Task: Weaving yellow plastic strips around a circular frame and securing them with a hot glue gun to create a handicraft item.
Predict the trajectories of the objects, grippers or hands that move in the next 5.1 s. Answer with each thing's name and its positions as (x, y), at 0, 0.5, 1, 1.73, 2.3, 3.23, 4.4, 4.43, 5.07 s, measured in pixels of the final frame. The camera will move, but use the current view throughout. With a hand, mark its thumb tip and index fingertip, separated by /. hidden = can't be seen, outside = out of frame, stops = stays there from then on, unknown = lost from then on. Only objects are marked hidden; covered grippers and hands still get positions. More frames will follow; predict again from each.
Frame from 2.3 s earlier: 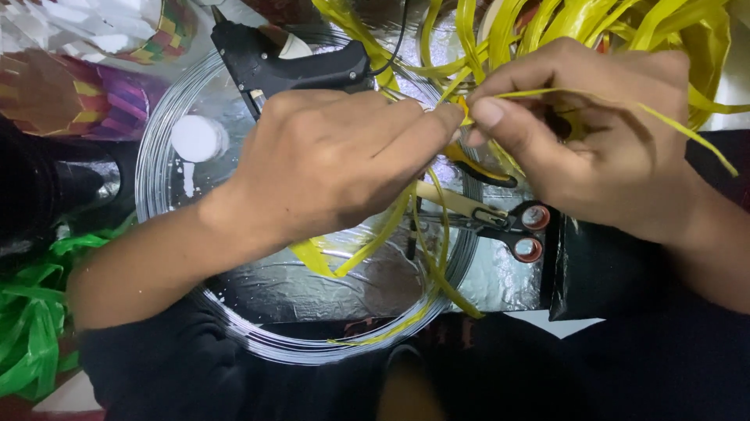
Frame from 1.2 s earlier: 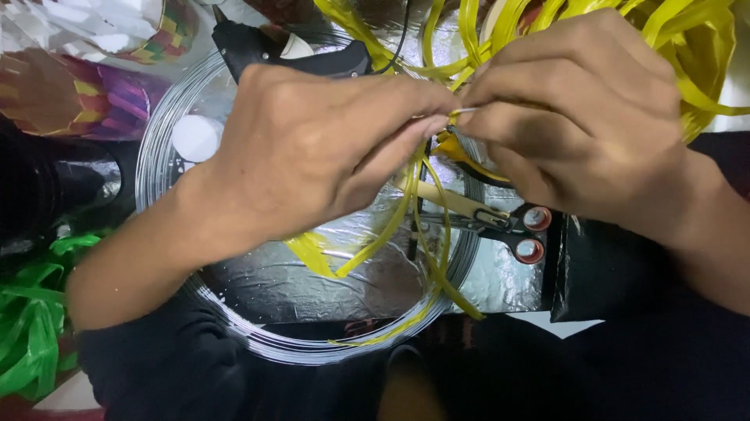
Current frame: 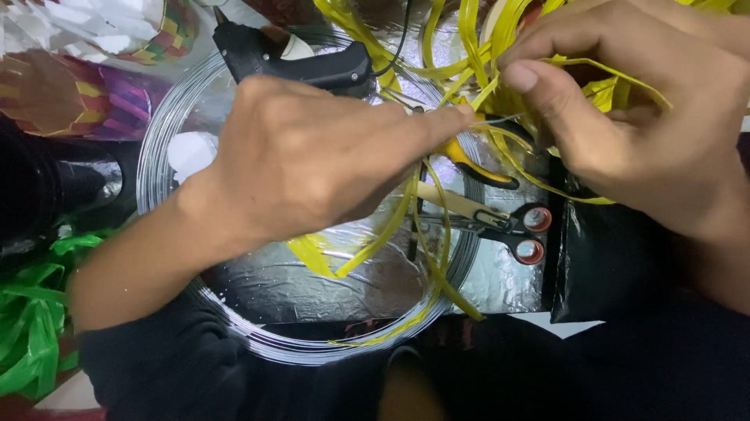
thin metal wire piece, partly wrapped in yellow: (478, 124) (444, 122) (474, 132) (477, 118) (454, 125) (457, 119) (476, 115) (477, 117) (459, 134)
yellow plastic strip: (580, 62) (467, 116) (596, 133) (505, 89) (540, 162) (466, 107) (491, 76) (481, 92) (543, 192)
left hand: (414, 112)/(460, 113) (425, 124)/(448, 105) (433, 135)/(461, 127) (425, 123)/(462, 112) (413, 127)/(442, 116) (432, 125)/(446, 116) (426, 108)/(462, 109) (427, 113)/(462, 111) (438, 143)/(460, 131)
right hand: (517, 50)/(525, 54) (458, 127)/(469, 107) (513, 131)/(549, 134) (493, 133)/(527, 72) (467, 129)/(474, 131) (560, 88)/(575, 35) (509, 110)/(606, 7) (482, 132)/(551, 34) (479, 146)/(477, 136)

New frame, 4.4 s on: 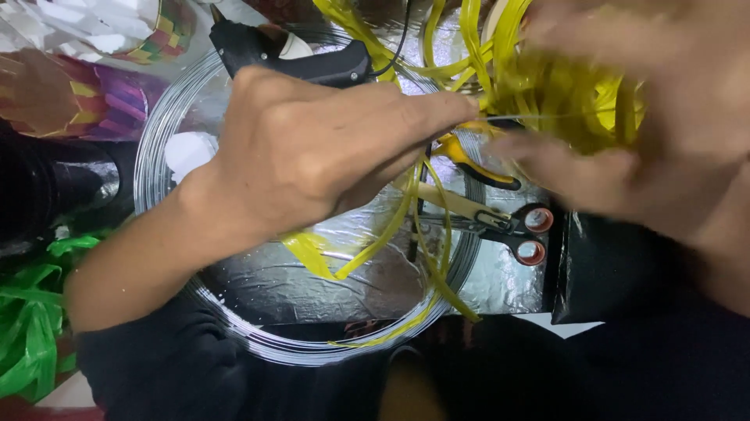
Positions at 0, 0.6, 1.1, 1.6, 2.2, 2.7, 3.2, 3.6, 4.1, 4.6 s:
thin metal wire piece, partly wrapped in yellow: (483, 117) (463, 134) (492, 122) (482, 121) (461, 121) (503, 119) (491, 113) (470, 124) (503, 114) (495, 106)
yellow plastic strip: (487, 91) (550, 194) (574, 78) (480, 104) (553, 171) (570, 74) (502, 89) (498, 156) (581, 56) (506, 69)
left hand: (431, 113)/(467, 110) (442, 143)/(465, 131) (404, 113)/(479, 114) (429, 126)/(477, 110) (431, 124)/(462, 117) (370, 92)/(490, 96) (432, 123)/(471, 104) (425, 119)/(475, 107) (433, 110)/(485, 101) (415, 103)/(476, 98)
right hand: (486, 132)/(559, 31) (484, 146)/(481, 136) (506, 70)/(511, 85) (452, 149)/(487, 99) (466, 141)/(476, 126) (500, 74)/(506, 91) (474, 131)/(510, 61) (486, 142)/(482, 134) (517, 66)/(523, 71) (523, 130)/(567, 25)

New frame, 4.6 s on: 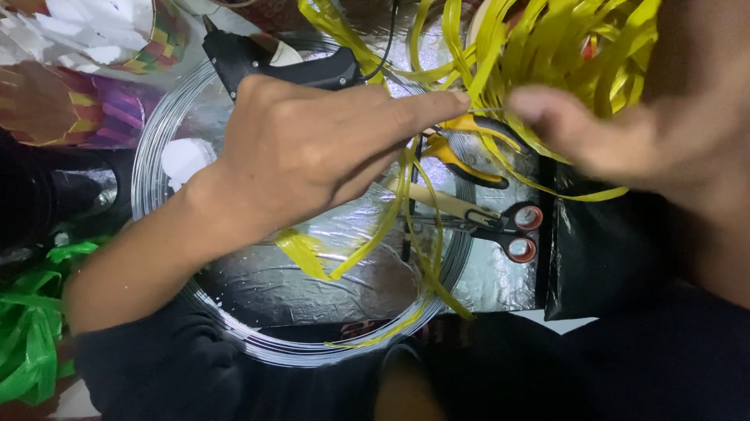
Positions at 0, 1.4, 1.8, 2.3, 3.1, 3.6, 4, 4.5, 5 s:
thin metal wire piece, partly wrapped in yellow: (473, 110) (476, 127) (457, 120) (445, 130) (459, 120) (439, 128) (429, 131) (453, 144) (465, 130)
yellow plastic strip: (482, 75) (510, 95) (450, 93) (447, 131) (492, 84) (447, 120) (431, 141) (457, 141) (461, 123)
left hand: (398, 109)/(455, 102) (423, 127)/(458, 124) (428, 131)/(439, 121) (430, 137)/(443, 125) (413, 110)/(447, 109) (420, 125)/(420, 120) (415, 140)/(419, 126) (436, 155)/(445, 139) (428, 141)/(452, 126)
right hand: (502, 132)/(539, 32) (464, 108)/(475, 102) (452, 151)/(462, 92) (460, 138)/(460, 135) (462, 99)/(465, 126) (518, 111)/(460, 105) (447, 136)/(462, 119) (478, 129)/(479, 135) (474, 101)/(478, 105)

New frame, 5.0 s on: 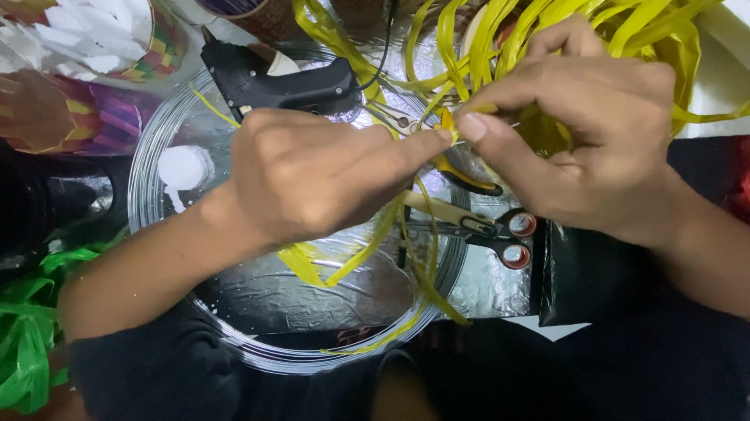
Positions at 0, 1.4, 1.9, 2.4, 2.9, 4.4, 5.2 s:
thin metal wire piece, partly wrapped in yellow: (457, 140) (463, 137) (438, 139) (441, 137) (457, 129) (433, 140) (439, 143)
yellow plastic strip: (454, 133) (456, 126) (436, 133) (453, 135) (450, 122) (435, 140) (435, 135)
left hand: (421, 151)/(445, 137) (425, 148)/(457, 133) (420, 148)/(436, 128) (420, 148)/(442, 129) (416, 131)/(454, 118) (409, 148)/(430, 136) (415, 145)/(440, 137)
right hand: (465, 113)/(469, 116) (458, 120)/(462, 117) (460, 153)/(446, 119) (471, 140)/(462, 134) (455, 109)/(463, 113) (462, 148)/(448, 136) (442, 131)/(444, 133)

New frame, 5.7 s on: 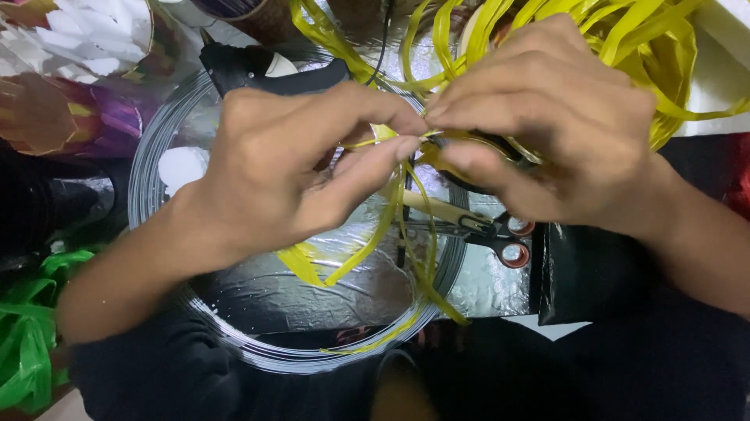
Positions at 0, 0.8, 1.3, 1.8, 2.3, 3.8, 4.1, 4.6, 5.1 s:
black hot glue gun: (265, 77) (265, 77) (268, 123) (329, 148) (504, 189) (495, 156) stops
thin metal wire piece, partly wrapped in yellow: (422, 136) (271, 33) (278, 44) (197, 13) (395, 78) (401, 92) stops
yellow plastic strip: (427, 136) (283, 40) (289, 51) (232, 15) (400, 85) (392, 96) stops
left hand: (410, 139)/(409, 129) (278, 127)/(290, 115) (261, 143)/(279, 126) (240, 143)/(265, 121) (359, 95)/(373, 88) (365, 106)/(383, 103) (364, 104)/(379, 105) stops
right hand: (449, 147)/(439, 118) (394, 124)/(386, 83) (276, 82)/(232, 46) (348, 146)/(353, 111) (507, 131)/(495, 123) (494, 115)/(487, 121) (496, 114)/(490, 122) (496, 112)/(493, 123) (502, 98)/(495, 125)

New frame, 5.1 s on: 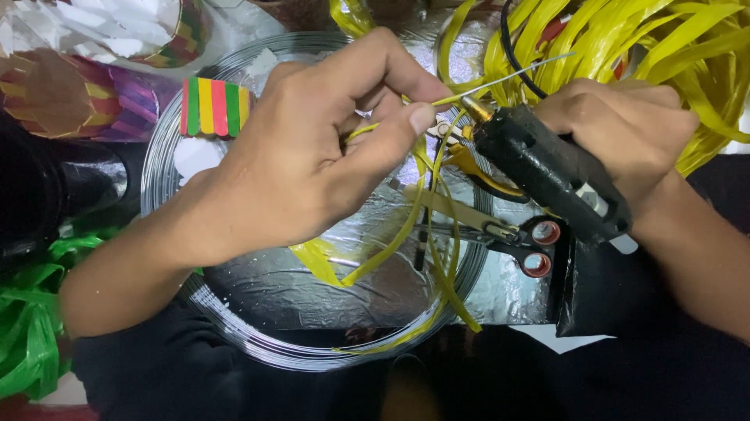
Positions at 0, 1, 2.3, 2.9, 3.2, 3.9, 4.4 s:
black hot glue gun: (551, 171) (563, 167) (556, 173) (557, 166) (557, 170) (552, 163) (494, 164)
thin metal wire piece, partly wrapped in yellow: (454, 98) (455, 95) (451, 100) (450, 98) (450, 97) (450, 96) (403, 78)
yellow plastic strip: (444, 101) (444, 99) (445, 102) (444, 99) (444, 98) (444, 98) (390, 83)
left hand: (419, 107)/(429, 109) (419, 106)/(425, 108) (418, 111)/(425, 112) (417, 108)/(421, 108) (416, 108)/(420, 107) (416, 107)/(420, 105) (380, 86)/(389, 79)
right hand: (550, 108)/(534, 134) (550, 101)/(540, 129) (544, 117)/(535, 133) (546, 113)/(535, 125) (548, 119)/(532, 125) (551, 117)/(533, 120) (494, 137)/(505, 125)

